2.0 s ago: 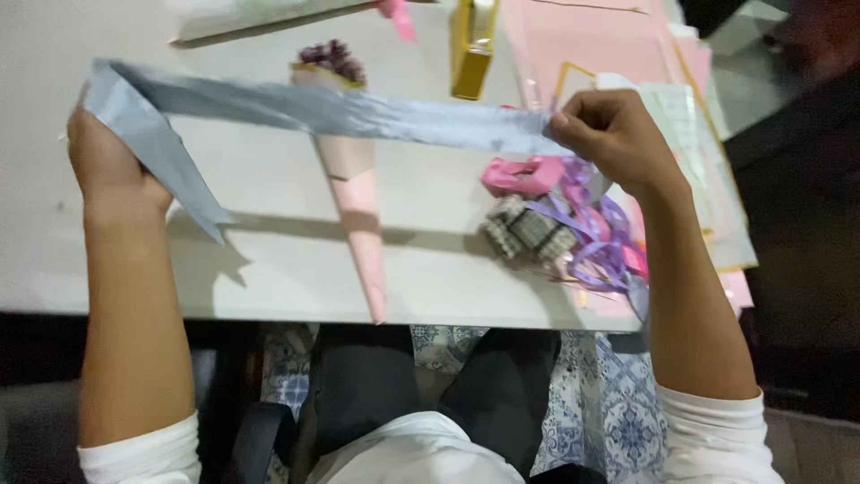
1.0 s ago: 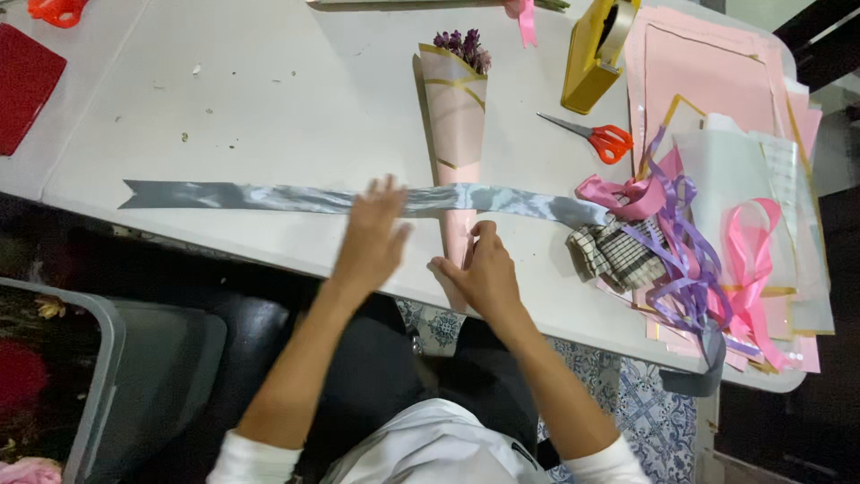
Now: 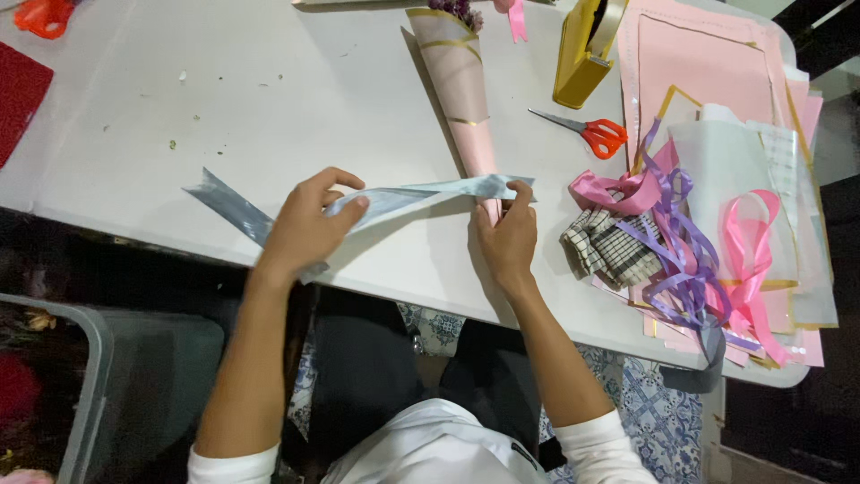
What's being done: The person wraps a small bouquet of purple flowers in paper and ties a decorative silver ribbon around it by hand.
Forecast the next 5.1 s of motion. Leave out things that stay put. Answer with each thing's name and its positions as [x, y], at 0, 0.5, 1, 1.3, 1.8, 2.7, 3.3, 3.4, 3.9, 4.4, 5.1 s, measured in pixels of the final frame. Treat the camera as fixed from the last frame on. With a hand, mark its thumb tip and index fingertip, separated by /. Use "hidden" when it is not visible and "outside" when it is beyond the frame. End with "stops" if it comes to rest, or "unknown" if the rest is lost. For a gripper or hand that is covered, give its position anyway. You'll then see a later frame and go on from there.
silver satin ribbon: [352, 208] [356, 305] [372, 333] [387, 277] [409, 272] [376, 174] [372, 177] [370, 178] [352, 189] [333, 198] [305, 199]
purple bouquet in pink paper: [469, 124] [449, 90] [377, 96] [380, 94] stops
left hand: [357, 203]/[359, 193] [346, 304]/[364, 291] [388, 340]/[410, 319] [399, 284]/[415, 270] [402, 276]/[431, 244] [238, 158]/[196, 150] [261, 172]/[216, 142] [311, 166]/[290, 138] [318, 221]/[308, 194] [361, 212]/[337, 186] [385, 234]/[364, 200]
right hand: [480, 211]/[511, 188] [519, 185]/[543, 144] [476, 133]/[466, 102] [471, 146]/[468, 99] [455, 271]/[444, 284] [547, 159]/[579, 172] [527, 157]/[548, 139] [477, 156]/[495, 133] [488, 216]/[498, 187] [405, 247]/[424, 209] [442, 231]/[450, 196]

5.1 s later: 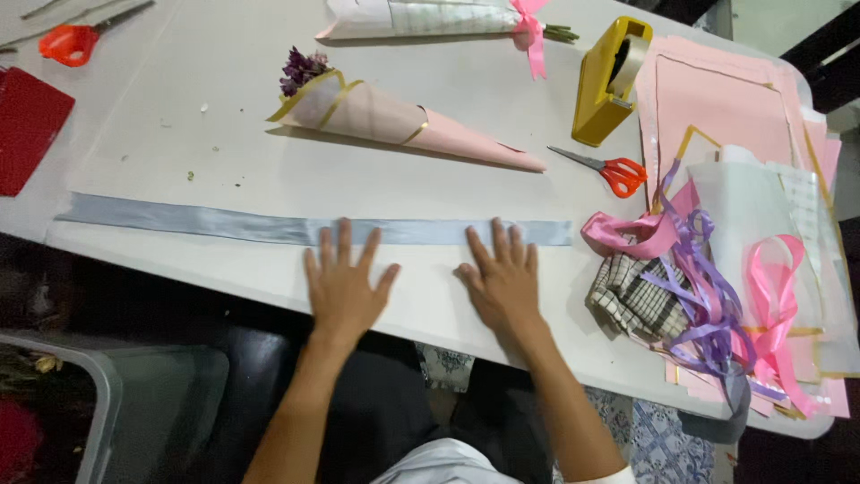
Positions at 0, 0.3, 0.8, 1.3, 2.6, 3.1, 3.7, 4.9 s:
silver satin ribbon: [320, 231] [345, 233] [367, 232] [367, 236] [370, 243] [374, 237] [373, 240] [381, 258]
purple bouquet in pink paper: [404, 122] [404, 122] [404, 122] [383, 142] [399, 193] [406, 200] stops
left hand: [400, 269]/[379, 233] [351, 266]/[325, 228] [399, 292]/[381, 245] [407, 294]/[386, 246] [371, 277]/[383, 255] [268, 258]/[254, 239] [235, 258]/[226, 254] [188, 285]/[172, 283]
right hand: [458, 267]/[466, 230] [522, 271]/[534, 238] [504, 165]/[523, 129] [445, 226]/[449, 182] [404, 285]/[417, 253] [525, 236]/[521, 223] [564, 254]/[584, 257] [606, 242]/[626, 251]

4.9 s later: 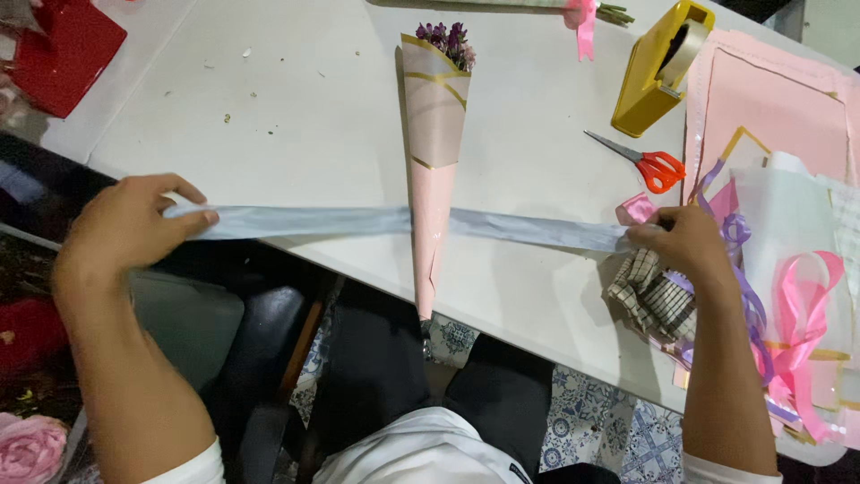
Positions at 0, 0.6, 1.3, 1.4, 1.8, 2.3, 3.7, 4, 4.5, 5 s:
silver satin ribbon: [400, 221] [408, 229] [416, 177] [417, 175] [417, 190] [425, 179] [426, 188] [460, 200] [435, 197] [429, 213]
left hand: [214, 222]/[201, 219] [197, 115]/[185, 115] [458, 60]/outside [471, 64]/[431, 5] [489, 65]/[450, 77] [465, 63]/[490, 81] [490, 82]/[475, 121] [491, 101]/[472, 124] [302, 162]/[322, 180] [245, 183]/[260, 195]
right hand: [631, 235]/[652, 247] [660, 170]/[669, 174] [500, 74]/[529, 60] [497, 83]/[512, 38] [511, 58]/outside [475, 15]/[494, 41] [457, 138]/[497, 118] [472, 138]/[468, 115] [564, 179]/[571, 181] [597, 210]/[608, 198]

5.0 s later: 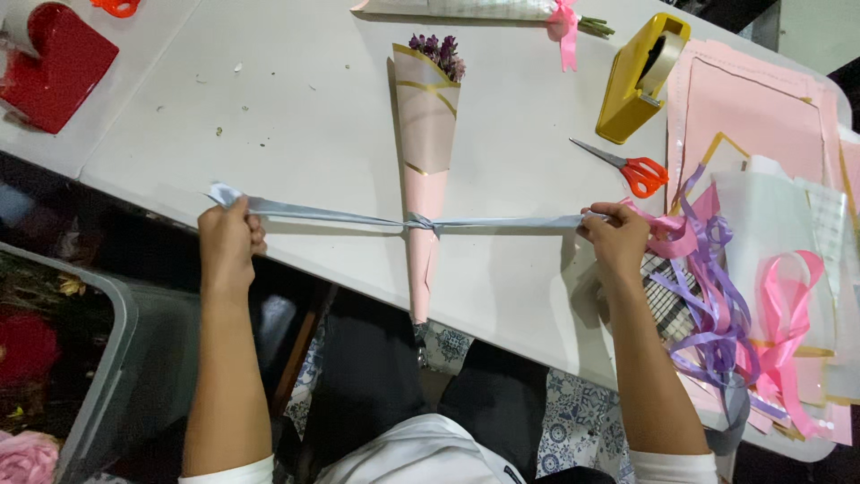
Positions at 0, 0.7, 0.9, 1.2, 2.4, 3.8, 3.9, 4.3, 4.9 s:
silver satin ribbon: [421, 223] [423, 223] [419, 225] [414, 228] [418, 237] [433, 247] [433, 247] [431, 249] [434, 257]
purple bouquet in pink paper: [426, 168] [422, 167] [418, 169] [408, 166] [415, 170] [442, 176] [443, 176] [447, 179] [439, 188]
left hand: [238, 198]/[253, 209] [412, 234]/[410, 225] [435, 258]/[408, 229] [426, 259]/[392, 214] [430, 265]/[402, 219] [408, 254]/[414, 251] [405, 257]/[412, 255] [441, 273]/[411, 237] [438, 263]/[422, 255]
right hand: [584, 217]/[595, 205] [444, 229]/[444, 217] [443, 221]/[443, 222] [437, 222]/[439, 224] [431, 240]/[443, 233] [478, 236]/[474, 238] [477, 238]/[473, 240] [448, 229]/[459, 210] [423, 220]/[450, 199]

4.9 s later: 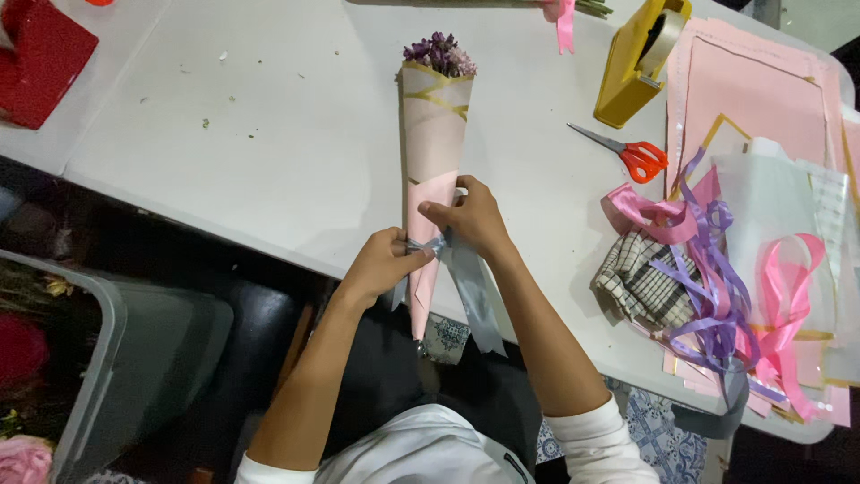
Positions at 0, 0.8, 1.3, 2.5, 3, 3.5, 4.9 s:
silver satin ribbon: [430, 246] [432, 255] [430, 257] [422, 254] [421, 254] [414, 263] [413, 265]
purple bouquet in pink paper: [431, 175] [421, 190] [419, 192] [422, 197] [420, 198] [417, 202] [413, 219]
left hand: [434, 252]/[418, 245] [432, 245]/[417, 230] [425, 251]/[415, 229] [430, 257]/[417, 229] [430, 256]/[416, 229] [422, 281]/[401, 228] [429, 263]/[391, 233]
right hand: [418, 209]/[445, 186] [419, 222]/[439, 200] [415, 224]/[435, 201] [412, 234]/[439, 209] [414, 233]/[437, 208] [424, 256]/[434, 201] [415, 244]/[435, 225]

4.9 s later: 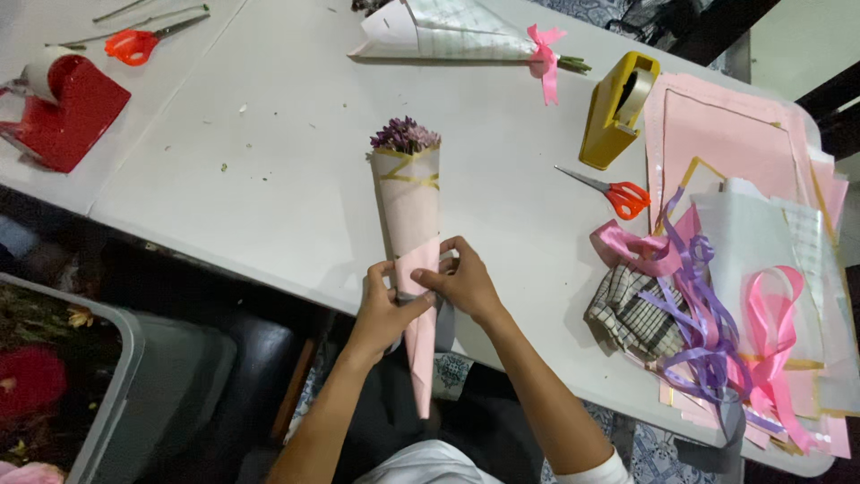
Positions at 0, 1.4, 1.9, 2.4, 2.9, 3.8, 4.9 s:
purple bouquet in pink paper: [414, 253] [419, 235] [418, 235] [415, 231] [412, 229] stops
left hand: [429, 294]/[393, 266] [403, 303]/[399, 266] [407, 309]/[407, 280] [404, 308]/[412, 302] [407, 287]/[410, 285] [411, 301]/[406, 308] [403, 290]/[407, 291]
right hand: [416, 276]/[434, 258] [449, 281]/[448, 277] [444, 282]/[444, 280] [442, 278]/[443, 274] [441, 274]/[441, 270] [438, 269]/[439, 269] [434, 283]/[435, 289]

